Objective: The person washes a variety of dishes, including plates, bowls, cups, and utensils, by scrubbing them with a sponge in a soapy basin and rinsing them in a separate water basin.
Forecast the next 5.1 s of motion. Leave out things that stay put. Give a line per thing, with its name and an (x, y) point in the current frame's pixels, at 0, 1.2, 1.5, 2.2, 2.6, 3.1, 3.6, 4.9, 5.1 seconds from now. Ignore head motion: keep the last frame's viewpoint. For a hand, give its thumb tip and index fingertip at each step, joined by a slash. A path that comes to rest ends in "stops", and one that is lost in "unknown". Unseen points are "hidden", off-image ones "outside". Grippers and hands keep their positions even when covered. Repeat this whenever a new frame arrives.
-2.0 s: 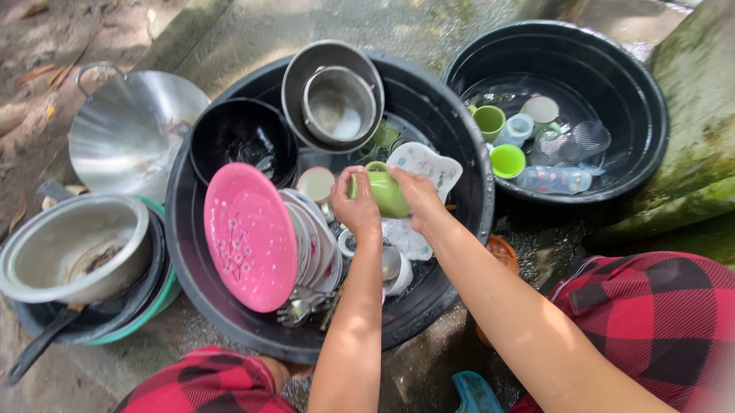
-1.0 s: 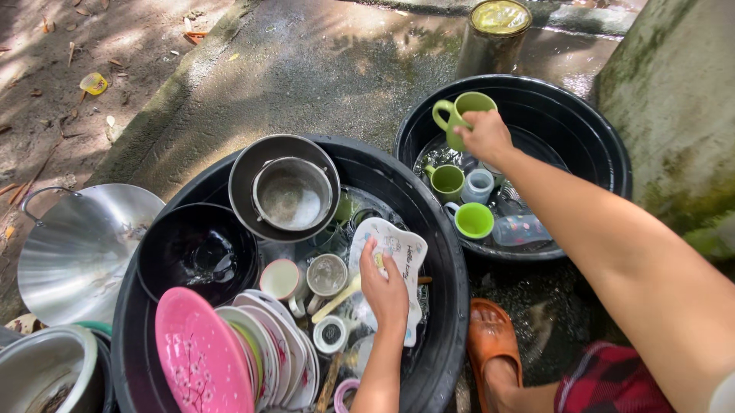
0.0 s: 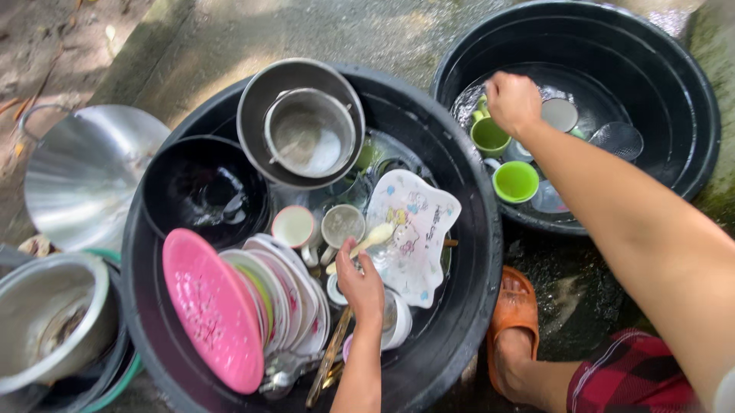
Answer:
white Hello Kitty plate: (410, 235) (177, 244) (198, 313) (151, 373) stops
cream plastic spoon: (363, 245) (314, 330) (310, 326) (301, 316) (311, 298) stops
lilac baby bottle ring: hidden (406, 240) (406, 240) (406, 240) (369, 257) (363, 276) stops
clear textured drinking glass: hidden hidden hidden hidden hidden (423, 238) (404, 237) (351, 273) (341, 276)
left hand: (362, 254)/(351, 240) (223, 359)/(198, 357) (214, 365)/(206, 366) (327, 315)/(313, 300) (343, 306)/(333, 290) (361, 297)/(353, 282) (365, 281)/(360, 272) (328, 251)/(347, 247) (324, 256)/(346, 250)
right hand: (485, 86)/(490, 91) (186, 199)/(185, 173) (203, 271)/(210, 248) (423, 239)/(427, 229) (374, 250)/(389, 239) (417, 256)/(419, 243) (410, 260)/(418, 258) (346, 309)/(341, 293) (330, 300)/(333, 295)

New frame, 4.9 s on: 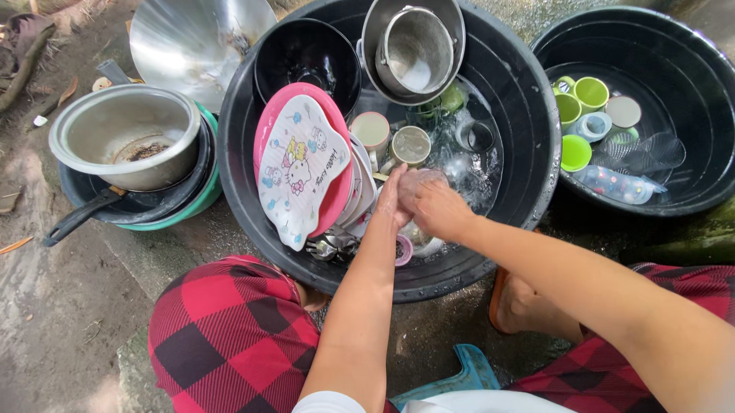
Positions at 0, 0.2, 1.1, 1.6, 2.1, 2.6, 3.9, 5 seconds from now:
clear textured drinking glass: (420, 187) (412, 185) (415, 178) (430, 187) (442, 197) (438, 202) (568, 110) (560, 80)
left hand: (403, 165)/(417, 168) (401, 165)/(418, 169) (394, 152)/(405, 159) (412, 168)/(431, 176) (427, 181)/(426, 196) (418, 183)/(431, 192) (483, 153)/(494, 148) (443, 173)/(449, 171)
right hand: (411, 211)/(411, 197) (403, 198)/(404, 197) (445, 145)/(442, 160) (432, 163)/(431, 171) (449, 189)/(458, 191) (416, 221)/(411, 208) (580, 70)/(578, 95) (554, 98)/(549, 95)

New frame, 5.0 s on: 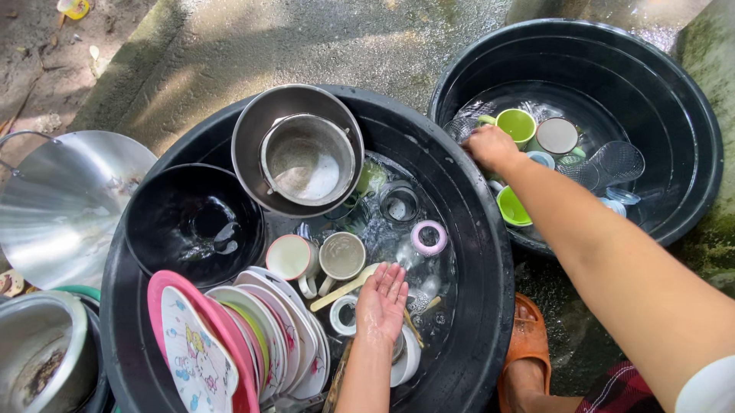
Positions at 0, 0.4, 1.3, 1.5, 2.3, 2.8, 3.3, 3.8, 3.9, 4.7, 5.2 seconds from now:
clear glass mug: (399, 206) (385, 205) (388, 273) (379, 303) (362, 317) (378, 302) (354, 304) (395, 281) (390, 280) (380, 304) (356, 309)
left hand: (376, 273)/(385, 263) (378, 286)/(384, 279) (361, 289)/(371, 283) (355, 281)/(383, 275) (338, 293)/(368, 289) (362, 294)/(382, 288) (328, 290)/(360, 282) (372, 267)/(381, 266) (374, 268)/(383, 265) (352, 272)/(373, 274) (338, 280)/(364, 269)
right hand: (467, 148)/(461, 145) (389, 223)/(394, 207) (387, 295)/(395, 293) (395, 338)/(384, 331) (360, 351)/(359, 334) (386, 244)/(379, 267) (355, 269)/(353, 294) (395, 262)/(395, 266) (394, 262)/(395, 265) (387, 320)/(371, 322) (354, 285)/(355, 297)

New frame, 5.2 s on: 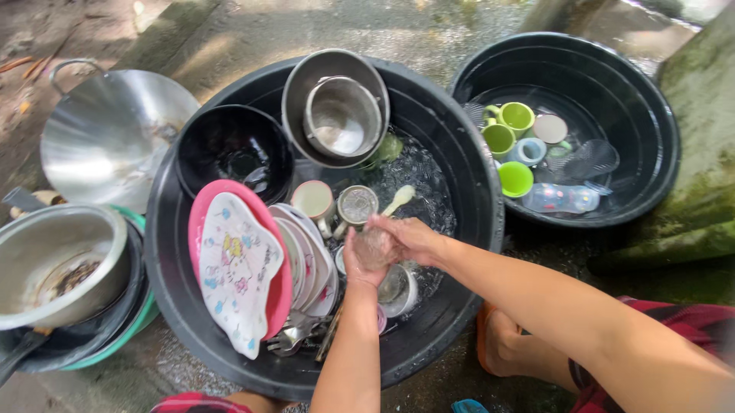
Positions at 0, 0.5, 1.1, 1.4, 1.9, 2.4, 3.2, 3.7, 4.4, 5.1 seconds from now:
clear glass mug: (374, 245) (407, 220) (602, 96) (595, 110) (573, 138) (568, 143) stops
blue and yellow striped mug: (357, 206) (357, 206) (357, 206) (357, 206) (357, 206) (357, 206) (357, 206) (368, 212) (376, 228) (368, 227)
left hand: (355, 228)/(379, 222) (402, 201)/(418, 194) (519, 197)/(518, 185) (522, 204)/(526, 188) (520, 198)/(525, 185) (512, 202)/(520, 192) (353, 230)/(337, 212) (361, 238)/(350, 224) (354, 214)/(363, 216) (341, 218)/(356, 215)
right hand: (374, 226)/(373, 239) (422, 181)/(400, 207) (599, 90)/(586, 103) (579, 124)/(580, 128) (557, 148)/(556, 150) (563, 160)/(556, 148) (409, 211)/(401, 212) (376, 233)/(374, 232) (376, 250)/(370, 241) (383, 248)/(372, 240)

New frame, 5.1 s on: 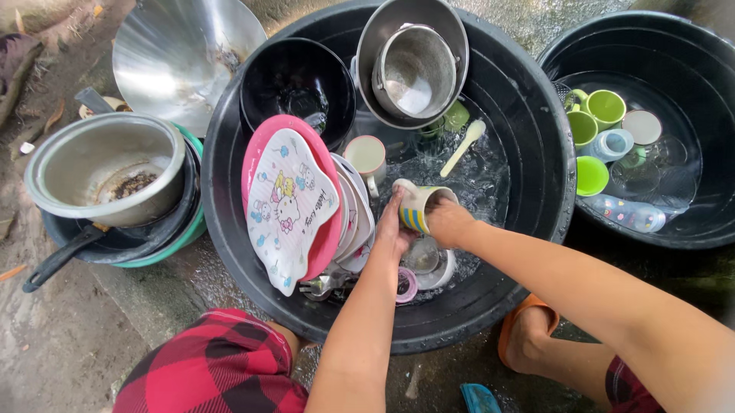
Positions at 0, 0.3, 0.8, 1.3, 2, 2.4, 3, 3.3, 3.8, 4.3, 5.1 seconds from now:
blue and yellow striped mug: (425, 208) (424, 199) (421, 197) (425, 208) (427, 194) (525, 140) outside outside (710, 169) stops
left hand: (393, 192)/(407, 192) (399, 183)/(413, 192) (396, 187)/(395, 192) (394, 198)/(416, 202) (406, 195)/(417, 186) (475, 163)/(476, 164) (592, 212)/(596, 187) (592, 206)/(595, 183) (592, 202)/(593, 182) (518, 189)/(519, 177) (425, 171)/(412, 168)
right hand: (432, 232)/(421, 221) (429, 186)/(423, 195) (469, 183)/(446, 186) (411, 245)/(411, 229) (458, 164)/(442, 171) (547, 88)/(524, 106) (709, 106)/(733, 115) (693, 152)/(710, 148) (687, 164)/(699, 170) (509, 136)/(498, 122) (446, 219)/(446, 197)

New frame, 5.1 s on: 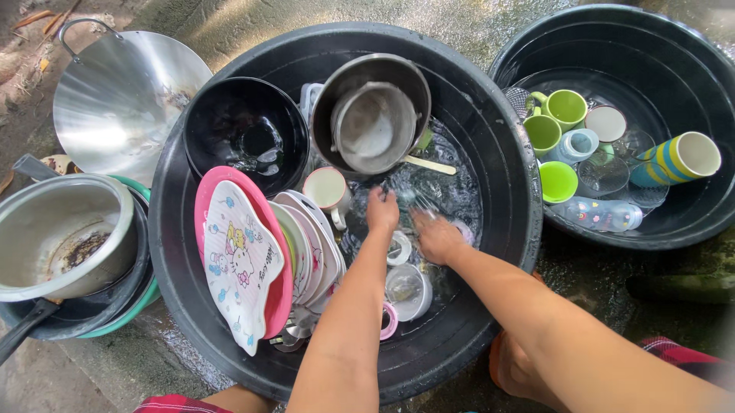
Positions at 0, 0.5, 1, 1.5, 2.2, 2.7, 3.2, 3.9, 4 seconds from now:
tall ribbed clear glass: (420, 206) (433, 218) (401, 246) (403, 249) (404, 268) (405, 249) (397, 245) (391, 246) (393, 250)
left hand: (391, 190)/(378, 188) (395, 223)/(387, 229) (387, 235)/(383, 249) (376, 230)/(383, 243) (374, 250)/(398, 251) (388, 239)/(350, 246) (383, 228)/(359, 257) (366, 221)/(380, 232) (372, 224)/(388, 232)
right hand: (417, 240)/(415, 216) (418, 238)/(423, 235) (419, 231)/(419, 243) (390, 265)/(396, 268) (395, 307)/(388, 289) (451, 228)/(433, 230) (406, 240)/(425, 236) (382, 255)/(380, 252) (385, 267)/(381, 260)

